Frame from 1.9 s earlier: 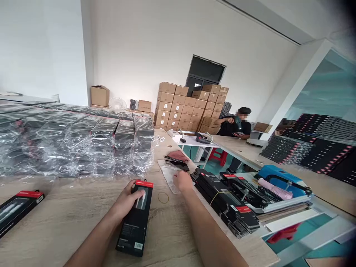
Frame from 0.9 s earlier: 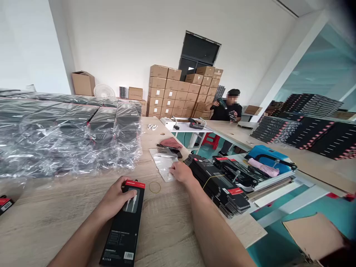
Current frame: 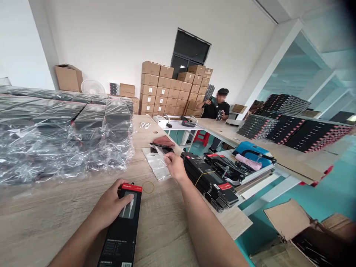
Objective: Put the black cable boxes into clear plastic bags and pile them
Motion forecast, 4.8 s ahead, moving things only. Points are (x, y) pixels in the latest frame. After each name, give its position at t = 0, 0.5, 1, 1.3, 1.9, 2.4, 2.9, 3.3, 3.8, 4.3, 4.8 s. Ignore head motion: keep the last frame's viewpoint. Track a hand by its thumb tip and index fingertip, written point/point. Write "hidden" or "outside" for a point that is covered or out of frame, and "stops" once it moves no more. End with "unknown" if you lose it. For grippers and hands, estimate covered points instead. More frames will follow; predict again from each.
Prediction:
black cable box with red top: (122, 226) (122, 236) (118, 233) (119, 229) (118, 226) (118, 233) (127, 219) (130, 225) (111, 239) (111, 229) (114, 233)
clear plastic bag: hidden hidden (157, 163) (159, 161) (172, 154) (151, 166) (136, 179) (137, 188) (152, 171) (127, 173) (130, 176)
left hand: (132, 195)/(131, 184) (131, 197)/(132, 190) (132, 197)/(132, 187) (133, 197)/(132, 185) (132, 194)/(137, 194) (131, 181)/(137, 193) (134, 187)/(137, 190) (134, 197)/(133, 204) (132, 190)/(130, 198) (127, 181)/(125, 190) (130, 185)/(131, 191)
right hand: (165, 158)/(163, 160) (162, 178)/(162, 173) (167, 172)/(167, 174) (168, 166)/(168, 167) (178, 149)/(178, 150) (154, 159)/(157, 161) (141, 193)/(132, 172) (148, 177)/(142, 172) (179, 154)/(174, 150) (172, 177)/(165, 166) (134, 185)/(135, 179)

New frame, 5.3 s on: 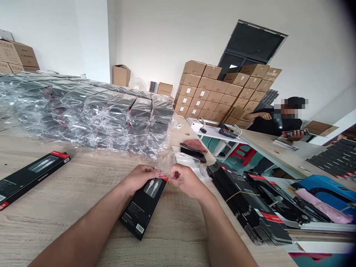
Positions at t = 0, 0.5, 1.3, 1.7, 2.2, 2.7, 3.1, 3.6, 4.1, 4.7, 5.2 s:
black cable box with red top: (144, 205) (144, 201) (148, 200) (148, 198) (152, 206) (152, 203) (153, 200) (153, 196) (152, 185) (155, 189) (157, 194)
clear plastic bag: (165, 163) (164, 161) (165, 159) (166, 158) (174, 160) (167, 160) (166, 158) (172, 158) (170, 162) stops
left hand: (162, 173)/(160, 175) (161, 174)/(158, 174) (158, 170)/(157, 173) (157, 169)/(156, 173) (162, 180)/(162, 169) (163, 178)/(157, 167) (162, 175)/(159, 167) (159, 172)/(159, 166) (154, 169)/(153, 164) (158, 174)/(158, 169) (161, 178)/(161, 173)
right hand: (171, 179)/(173, 179) (169, 169)/(171, 175) (166, 170)/(168, 165) (170, 171)/(167, 165) (185, 159)/(184, 160) (172, 165)/(171, 167) (171, 164)/(169, 166) (172, 166)/(168, 167) (173, 167)/(174, 170) (172, 170)/(173, 168) (168, 176)/(169, 166)

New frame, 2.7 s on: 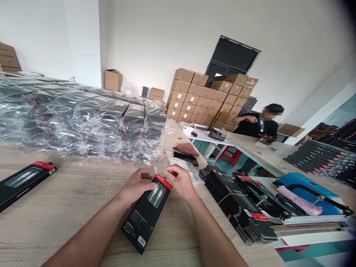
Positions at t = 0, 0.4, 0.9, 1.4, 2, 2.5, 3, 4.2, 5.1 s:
black cable box with red top: (147, 212) (147, 209) (148, 204) (146, 193) (149, 197) (151, 202) (144, 208) stops
left hand: (157, 185)/(151, 174) (157, 182)/(153, 173) (153, 179)/(153, 172) (147, 175)/(146, 170) (152, 181)/(151, 175) (155, 185)/(155, 179) (155, 183)/(155, 175) (151, 180)/(155, 174) (154, 181)/(159, 176)
right hand: (165, 171)/(164, 173) (165, 170)/(163, 171) (166, 172)/(162, 173) (167, 173)/(167, 175) (165, 176)/(167, 174) (162, 182)/(163, 172) (167, 171)/(164, 174) (168, 175)/(167, 175) (166, 172)/(168, 173)

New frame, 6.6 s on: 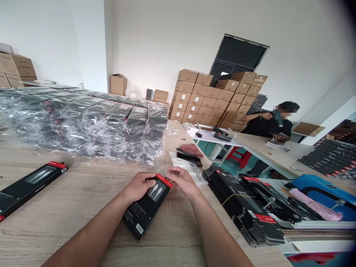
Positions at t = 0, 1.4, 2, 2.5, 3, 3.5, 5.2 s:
black cable box with red top: (147, 206) (150, 198) (151, 194) (159, 181) (156, 178) (154, 177) (185, 145)
clear plastic bag: (165, 166) (165, 164) (165, 160) (161, 179) (156, 180) (154, 179) (184, 148)
left hand: (157, 181)/(163, 176) (152, 174)/(152, 170) (153, 170)/(153, 167) (157, 166)/(152, 162) (153, 170)/(152, 163) (151, 181)/(149, 174) (162, 192)/(160, 187)
right hand: (166, 174)/(168, 170) (171, 175)/(168, 175) (168, 170)/(168, 173) (175, 168)/(180, 166) (164, 177)/(164, 168) (160, 187)/(160, 174) (185, 151)/(184, 161)

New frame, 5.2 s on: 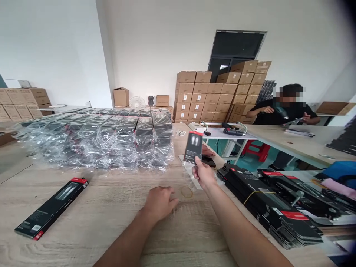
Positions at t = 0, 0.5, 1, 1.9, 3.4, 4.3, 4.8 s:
black cable box with red top: (194, 148) (171, 162) (174, 160) stops
black cable box with red top: (53, 207) (53, 207) (43, 209) (175, 201) (174, 206) (175, 215) (177, 224)
clear plastic bag: (193, 151) (172, 163) (174, 161) stops
clear plastic bag: hidden hidden hidden (196, 171) (185, 176) (186, 188) (191, 182)
left hand: (178, 198)/(175, 192) (175, 202)/(173, 199) (100, 181)/(89, 172) (175, 178)/(191, 189) (174, 179)/(175, 176) (182, 184)/(186, 187) (190, 196)/(190, 200)
right hand: (194, 153)/(196, 164) (173, 159)/(177, 163) unknown

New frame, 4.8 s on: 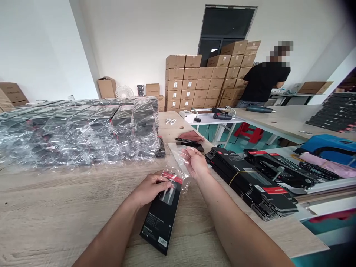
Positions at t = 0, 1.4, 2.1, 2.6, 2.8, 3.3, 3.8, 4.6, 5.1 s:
black cable box with red top: (162, 212) (159, 198) (158, 198) (157, 198) (157, 198) (158, 198) (158, 213) (157, 199) (161, 189)
clear plastic bag: (177, 169) (159, 170) (163, 172) (160, 170) (161, 168) (160, 165) (166, 164) (162, 158) (166, 164)
left hand: (174, 183)/(175, 187) (162, 172)/(162, 173) (161, 171)/(162, 174) (161, 172)/(160, 174) (160, 172)/(159, 176) (159, 174)/(158, 177) (162, 186)/(165, 176) (160, 176)/(155, 164) (158, 176)/(162, 171)
right hand: (186, 146)/(187, 149) (162, 173)/(163, 174) (166, 165)/(166, 167) (164, 168)/(164, 171) (165, 167)/(165, 166) (166, 161)/(165, 161) (169, 161)/(169, 162) (169, 163)/(165, 166) (171, 169)/(165, 164)

